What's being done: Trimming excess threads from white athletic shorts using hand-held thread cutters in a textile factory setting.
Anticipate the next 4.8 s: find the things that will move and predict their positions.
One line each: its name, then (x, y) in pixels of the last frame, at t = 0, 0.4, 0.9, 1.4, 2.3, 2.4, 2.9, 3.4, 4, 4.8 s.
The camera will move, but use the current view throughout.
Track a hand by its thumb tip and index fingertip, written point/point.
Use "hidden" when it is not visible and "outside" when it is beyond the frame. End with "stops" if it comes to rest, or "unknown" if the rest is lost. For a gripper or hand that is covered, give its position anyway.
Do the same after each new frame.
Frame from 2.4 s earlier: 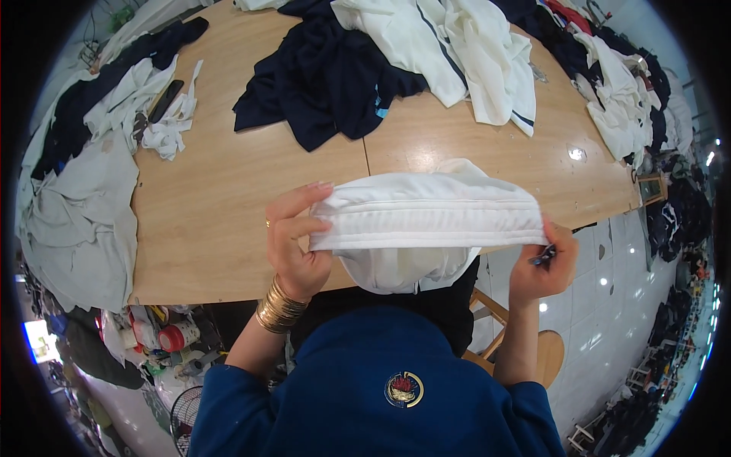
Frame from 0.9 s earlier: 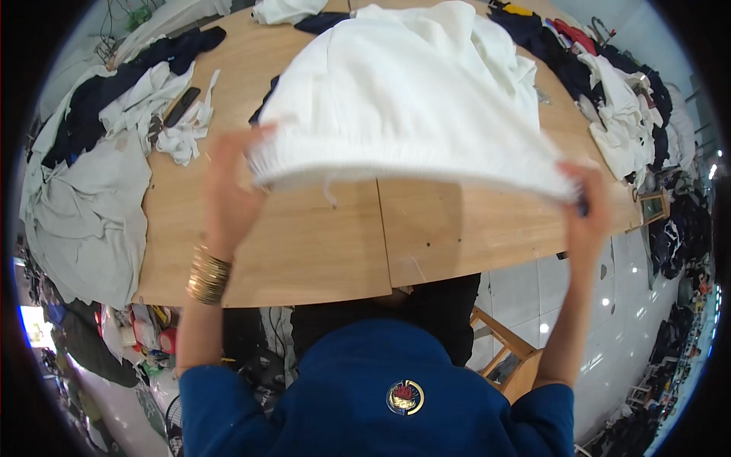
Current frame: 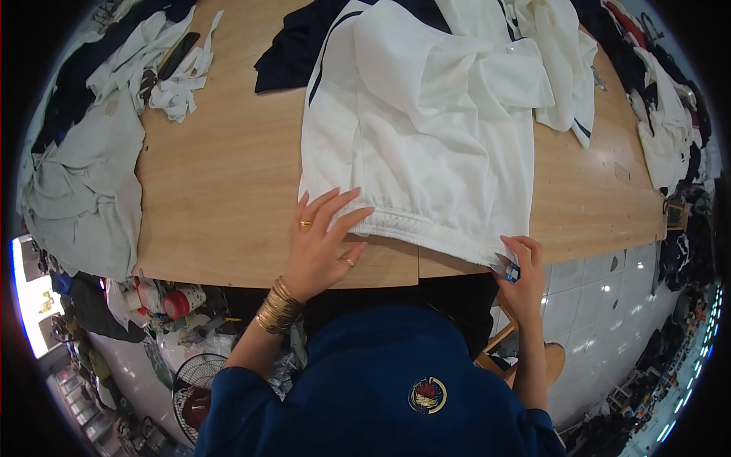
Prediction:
white athletic shorts with navy stripe: (420, 137) (429, 137) (424, 152) (374, 175) (385, 198) stops
blue thread snips: (507, 268) (502, 271) (458, 303) (554, 138) (433, 276) (428, 264) (413, 262) (437, 261) (430, 258) (427, 256)
left hand: (358, 245)/(366, 210) (366, 239)/(385, 207) (314, 216)/(320, 188) (234, 202)/(235, 194) (338, 222)/(323, 187) (342, 223)/(334, 186) (326, 210)/(321, 197) (372, 234)/(373, 234) (389, 243)/(392, 245) (397, 251)/(400, 250)
right hand: (500, 267)/(506, 239) (497, 271)/(505, 243) (456, 296)/(458, 270) (533, 130)/(532, 121) (418, 279)/(407, 261) (413, 268)/(411, 240) (406, 257)/(405, 246) (413, 261)/(414, 245) (420, 262)/(433, 251) (419, 260)/(434, 249)

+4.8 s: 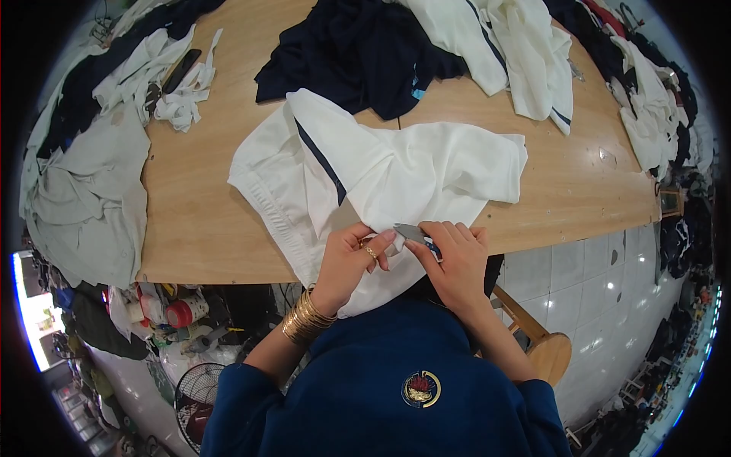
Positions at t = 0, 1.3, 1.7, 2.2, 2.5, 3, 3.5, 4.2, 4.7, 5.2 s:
blue thread snips: (420, 239) (419, 233) (438, 224) (442, 237) (454, 215) (445, 228) (448, 242) (438, 224) (452, 228) (453, 227)
left hand: (391, 235)/(395, 236) (392, 235)/(394, 228) (392, 234)/(394, 228) (388, 236)/(390, 231) (386, 225)/(387, 215) (395, 239)/(397, 223) (394, 239)/(397, 223) (387, 230)/(392, 219) (395, 246)/(390, 217) (394, 250)/(392, 220)
right hand: (413, 242)/(426, 232) (412, 235)/(425, 229) (419, 227)/(427, 220) (414, 245)/(415, 240) (420, 226)/(422, 211) (418, 228)/(422, 222) (416, 241)/(420, 230) (409, 225)/(411, 229) (414, 225)/(420, 233) (414, 226)/(421, 235)

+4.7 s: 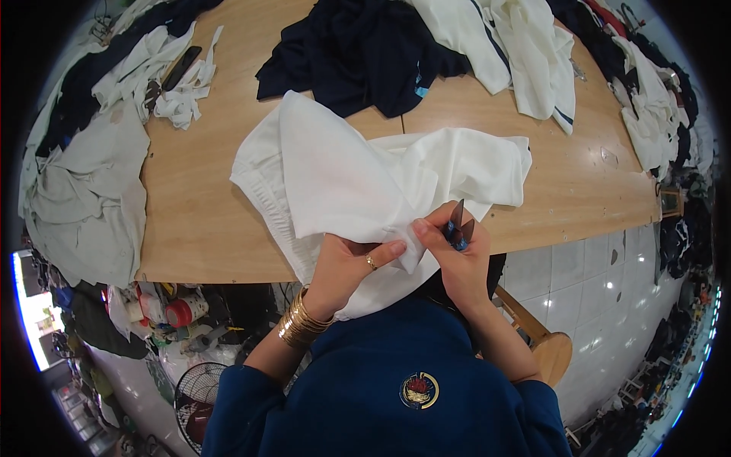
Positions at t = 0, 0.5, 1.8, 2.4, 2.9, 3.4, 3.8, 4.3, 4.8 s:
white athletic shorts with navy stripe: (372, 192) (373, 193) (377, 197) (416, 188) (438, 193) (437, 191) (439, 193) (422, 192) (399, 192)
blue thread snips: (457, 227) (458, 226) (451, 235) (401, 217) (406, 202) (409, 201) (400, 206) (409, 211) (468, 178)
left hand: (399, 245)/(394, 216) (399, 249)/(396, 219) (396, 245)/(389, 218) (356, 221)/(349, 191) (362, 208)/(359, 218) (363, 209)/(354, 215) (370, 216)/(364, 212) (361, 219)/(358, 197) (355, 220)/(348, 192)
right hand: (419, 224)/(424, 232) (418, 224)/(426, 234) (414, 235)/(420, 239) (393, 221)/(403, 220) (401, 214)/(411, 216) (403, 213)/(411, 214) (392, 217)/(396, 217) (395, 225)/(402, 227) (462, 178)/(475, 166)

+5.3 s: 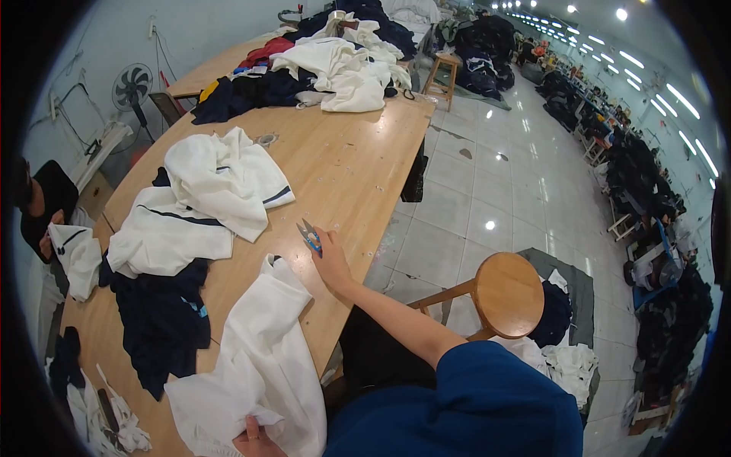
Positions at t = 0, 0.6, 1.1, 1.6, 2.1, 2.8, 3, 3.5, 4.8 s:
white athletic shorts with navy stripe: (257, 371) (240, 398) (231, 404) (231, 405) (227, 405) (252, 394) (251, 393) (243, 394) (240, 394)
narrow white fabric strip: hidden hidden hidden hidden hidden (147, 447) (147, 451) (123, 450) (261, 401)
left hand: (251, 418)/(249, 411) (251, 418)/(261, 412) (257, 416)/(271, 407) (257, 418)/(266, 407) (253, 417)/(263, 407) (152, 445)/(148, 443) (148, 447)/(148, 449) (114, 446)/(114, 444) (270, 416)/(253, 396)
right hand: (315, 249)/(315, 228) (265, 318)/(254, 309) (265, 403)/(250, 400) (269, 403)/(251, 404) (268, 401)/(250, 405) (300, 345)/(290, 346) (304, 342)/(294, 343) (283, 344)/(274, 343) (285, 409)/(263, 383)

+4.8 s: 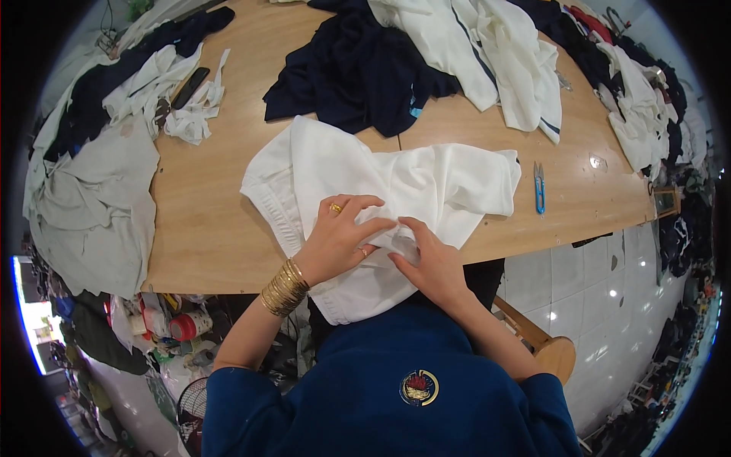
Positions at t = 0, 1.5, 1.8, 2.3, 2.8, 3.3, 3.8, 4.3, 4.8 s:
white athletic shorts with navy stripe: (375, 203) (417, 215) (412, 211) (429, 204) (415, 200) (431, 204) (435, 205) (421, 204) (426, 204)
narrow white fabric strip: (386, 230) (389, 187) (408, 172) (353, 174) (368, 190) (381, 205) (388, 196) (394, 227) (384, 230)
left hand: (370, 247)/(391, 220) (384, 210)/(376, 191) (372, 203)/(370, 202) (337, 161)/(361, 146) (376, 212)/(380, 208) (376, 205)/(385, 199) (392, 193)/(385, 197) (401, 237)/(401, 240) (385, 233)/(380, 243)
right hand: (393, 258)/(406, 220) (388, 186)/(392, 189) (422, 165)/(419, 185) (358, 196)/(357, 190) (386, 218)/(390, 211) (396, 219)/(405, 210) (388, 223)/(398, 213) (397, 223)/(404, 232) (397, 245)/(400, 239)

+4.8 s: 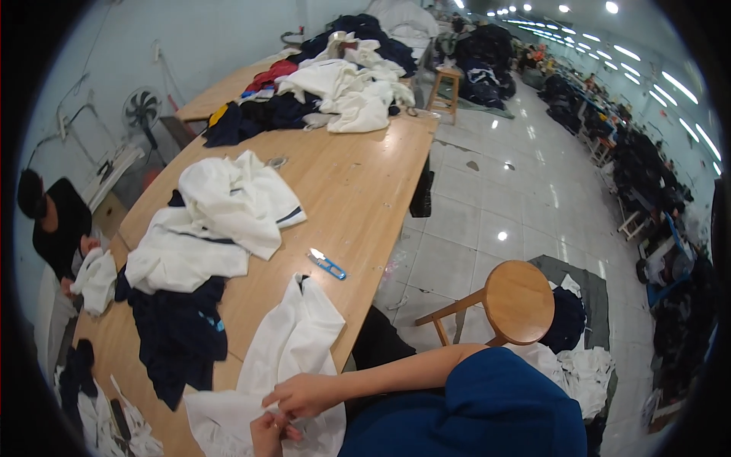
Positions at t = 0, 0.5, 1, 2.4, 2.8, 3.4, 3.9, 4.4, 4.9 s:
white athletic shorts with navy stripe: (278, 375) (286, 368) (287, 366) (294, 356) (295, 357) (293, 358) (294, 355) (293, 355) (288, 362)
left hand: (281, 414)/(291, 419) (285, 419)/(279, 416) (280, 410)/(287, 414) (266, 432)/(273, 428) (249, 422)/(261, 427) (259, 426)/(265, 428) (271, 419)/(263, 419) (264, 416)/(272, 417) (265, 429)/(267, 432)
right hand: (292, 413)/(288, 410) (291, 416)/(289, 409) (295, 412)/(292, 405) (257, 434)/(260, 425) (246, 413)/(244, 412) (273, 434)/(272, 424) (273, 425)/(272, 415) (276, 417)/(278, 409) (289, 413)/(292, 403)

